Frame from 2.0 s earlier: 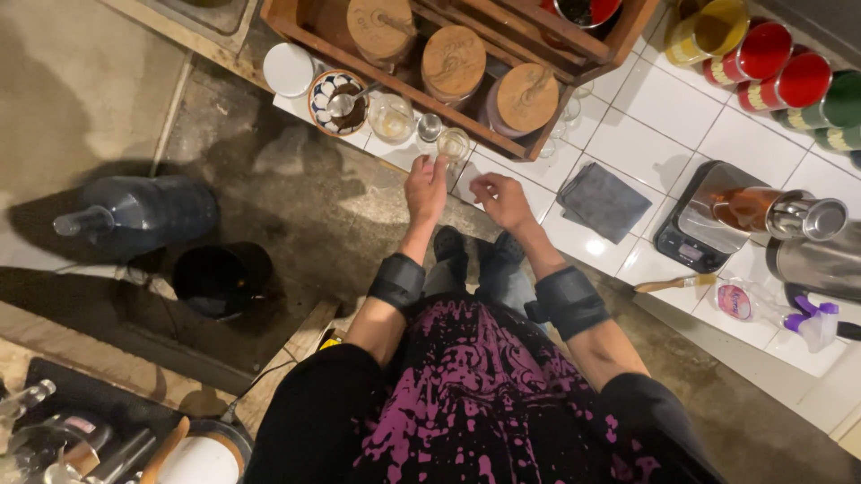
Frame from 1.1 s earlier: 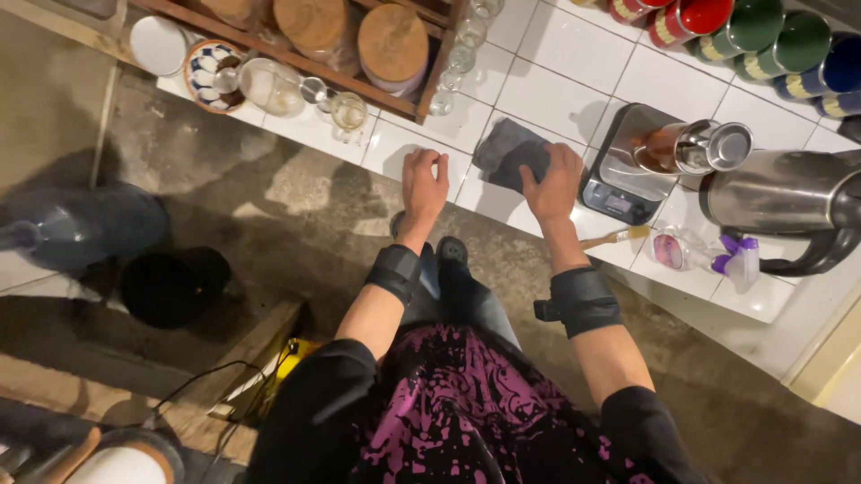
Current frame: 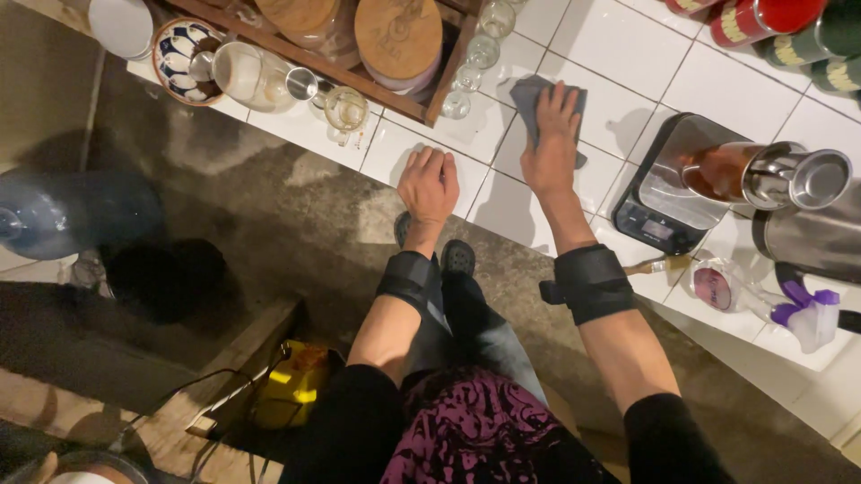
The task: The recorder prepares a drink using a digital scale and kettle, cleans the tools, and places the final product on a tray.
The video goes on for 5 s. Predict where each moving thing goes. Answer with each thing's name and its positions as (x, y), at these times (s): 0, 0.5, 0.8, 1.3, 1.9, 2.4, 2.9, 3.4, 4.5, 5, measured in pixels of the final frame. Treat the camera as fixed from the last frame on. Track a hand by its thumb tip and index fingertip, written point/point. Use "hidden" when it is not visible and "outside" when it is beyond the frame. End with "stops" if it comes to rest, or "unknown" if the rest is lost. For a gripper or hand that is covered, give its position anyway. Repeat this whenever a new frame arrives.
grey folded cloth: (549, 114) (486, 219) (608, 160) (459, 241) (504, 156) (488, 213) (471, 201) (487, 238) (537, 186) (537, 186)
left hand: (450, 153)/(446, 161) (419, 141)/(425, 173) (416, 138)/(422, 172) (385, 140)/(408, 171) (341, 203)/(373, 219) (343, 217)/(375, 230) (363, 218)/(391, 231) (474, 244)/(469, 226) (543, 196)/(518, 209) (631, 255)/(606, 247)
right hand: (536, 143)/(546, 89) (502, 229)/(483, 204) (582, 184)/(610, 141) (481, 252)/(472, 221) (481, 170)/(498, 134) (502, 229)/(505, 201) (469, 239)/(462, 195) (503, 239)/(508, 225) (640, 231)/(627, 247) (726, 277)/(733, 269)

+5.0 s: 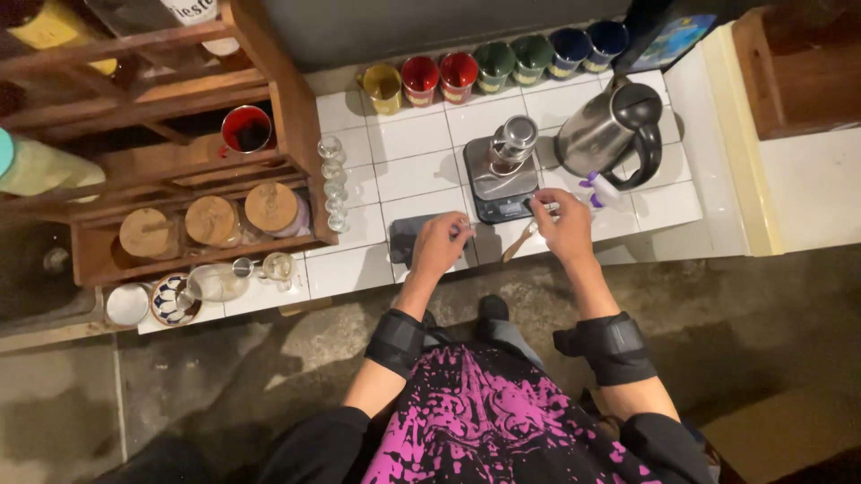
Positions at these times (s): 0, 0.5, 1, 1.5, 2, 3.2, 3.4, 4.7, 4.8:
clear spray bottle with purple trigger: (585, 198) (593, 189) (564, 199) (437, 216) (335, 240) (362, 228) stops
left hand: (473, 221)/(462, 228) (550, 208)/(540, 204) (555, 220)/(544, 197) (448, 231)/(420, 216) (350, 245)/(329, 232) (450, 213)/(443, 221) (484, 180)/(472, 197) (508, 127)/(501, 147) (507, 127)/(503, 146)
right hand: (534, 198)/(538, 192) (601, 191)/(616, 169) (572, 187)/(589, 185) (436, 217)/(453, 208) (388, 216)/(399, 211) (511, 203)/(513, 211) (535, 201)/(537, 202) (526, 167)/(534, 113) (526, 167)/(536, 113)

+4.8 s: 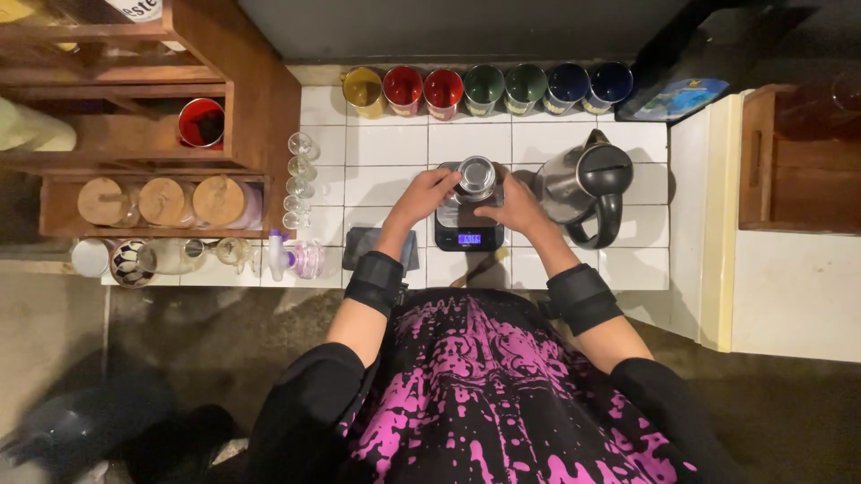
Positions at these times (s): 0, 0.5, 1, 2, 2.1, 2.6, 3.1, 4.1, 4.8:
right hand: (476, 214)/(494, 161) (473, 213)/(482, 179) (473, 212)/(477, 183) (473, 212)/(483, 178) stops

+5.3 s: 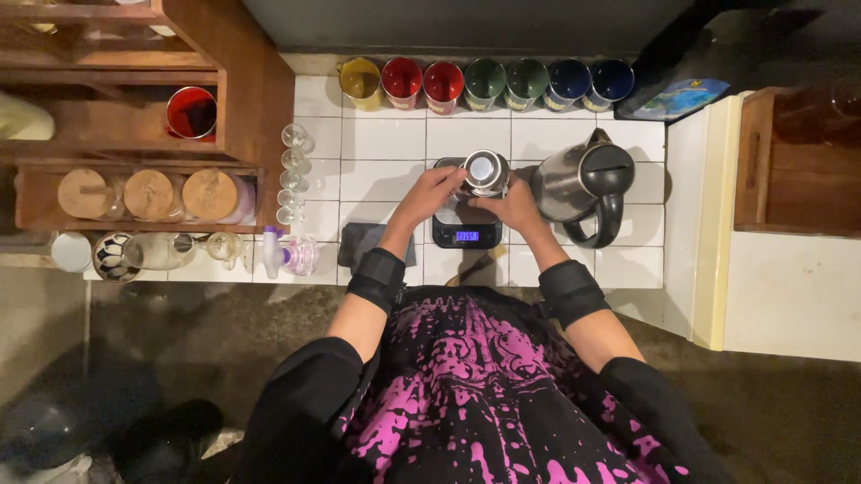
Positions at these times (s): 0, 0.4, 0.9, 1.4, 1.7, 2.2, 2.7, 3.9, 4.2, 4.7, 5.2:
grey folded cloth: (365, 243) (365, 243) (365, 243) (365, 243) (365, 243) (365, 243) (365, 243) (365, 243) (366, 244) (367, 225) (403, 204)
steel drip filter with lid: (484, 172) (485, 170) (484, 169) (488, 159) (479, 170) (466, 171) (399, 174) (369, 184) stops
drinking glass of brown brew: (478, 196) (478, 196) (478, 195) (480, 190) (481, 195) (482, 186) (475, 179) (478, 177) (487, 181) (497, 175) (492, 176)
left hand: (462, 171)/(464, 188) (462, 171)/(461, 189) (461, 168)/(459, 187) (460, 160)/(455, 181) (458, 169)/(455, 187) (447, 172)/(448, 181) (383, 182)/(390, 198) (379, 239)/(350, 216) (382, 240)/(370, 229) (412, 221)/(406, 197) (456, 200)/(456, 167)
right hand: (471, 202)/(485, 173) (471, 203)/(486, 175) (472, 204)/(487, 172) (474, 202)/(488, 173) (473, 205)/(490, 164) (471, 204)/(487, 159) (469, 204)/(484, 157) (463, 201)/(485, 154) (475, 203)/(500, 158) (486, 199)/(514, 147) (478, 195)/(510, 145)

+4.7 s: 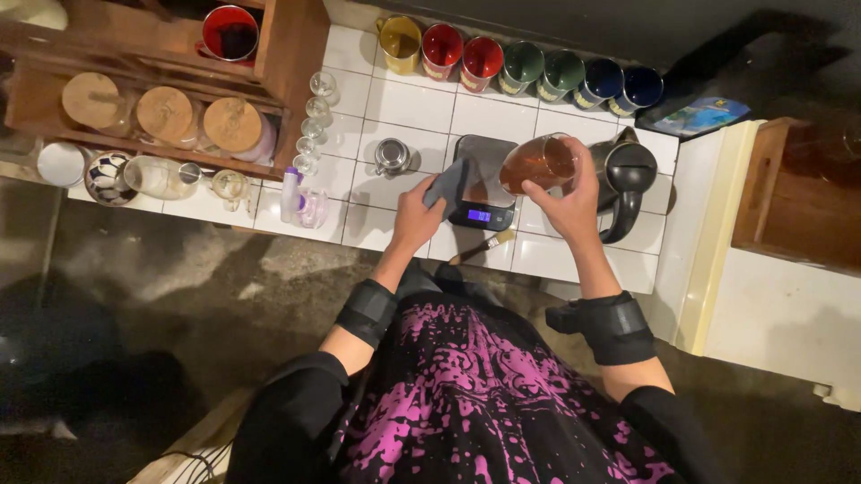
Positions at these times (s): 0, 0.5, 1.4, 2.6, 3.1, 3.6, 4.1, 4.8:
grey folded cloth: (448, 187) (496, 170) (506, 160) (429, 204) (359, 176) (334, 149) (335, 143) (341, 143)
drinking glass of brown brew: (540, 164) (536, 162) (543, 162) (519, 166) (470, 147) (444, 133) stops
left hand: (440, 198)/(438, 173) (493, 183)/(498, 150) (506, 188)/(514, 145) (441, 208)/(441, 191) (389, 204)/(388, 188) (380, 206)/(379, 191) (382, 208)/(382, 193) (383, 210)/(386, 197)
right hand: (525, 186)/(561, 138) (519, 181)/(559, 136) (520, 185)/(559, 138) (499, 186)/(535, 140) (446, 161)/(474, 116) (422, 144)/(442, 102) (419, 146)/(437, 102) (414, 150)/(442, 95)

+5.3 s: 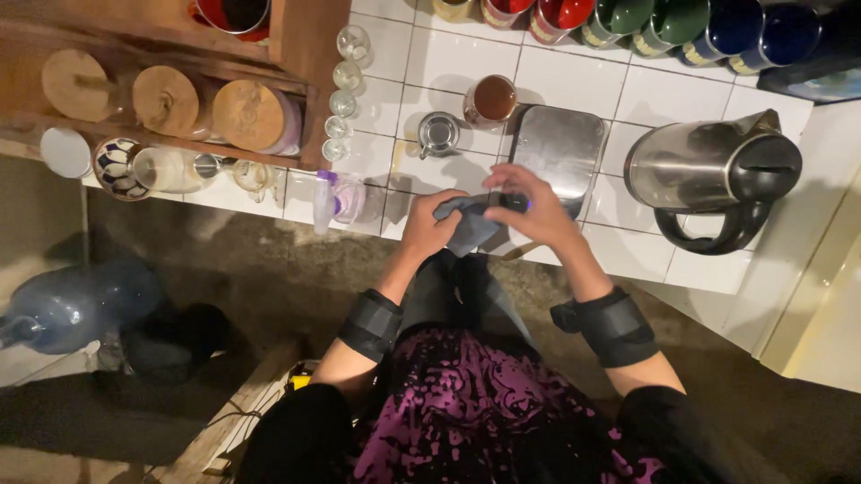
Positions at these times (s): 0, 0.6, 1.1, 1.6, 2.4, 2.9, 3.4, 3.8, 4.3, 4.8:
grey folded cloth: (470, 222) (605, 185) (586, 149) (544, 188) (551, 154) (570, 179) (564, 153) (541, 192) (590, 130) (538, 192)
left hand: (457, 211)/(465, 195) (501, 190)/(496, 190) (515, 200)/(500, 193) (518, 213)/(514, 184) (521, 216)/(516, 185) (519, 215)/(513, 186) (521, 216)/(514, 184) (516, 216)/(509, 193) (521, 216)/(514, 185) (516, 217)/(505, 189)
right hand: (486, 213)/(492, 169) (611, 198)/(628, 171) (564, 179)/(578, 136) (552, 219)/(541, 189) (542, 195)/(533, 151) (585, 203)/(579, 169) (553, 192)/(548, 149) (554, 225)/(537, 193) (586, 158)/(605, 120) (546, 225)/(532, 195)

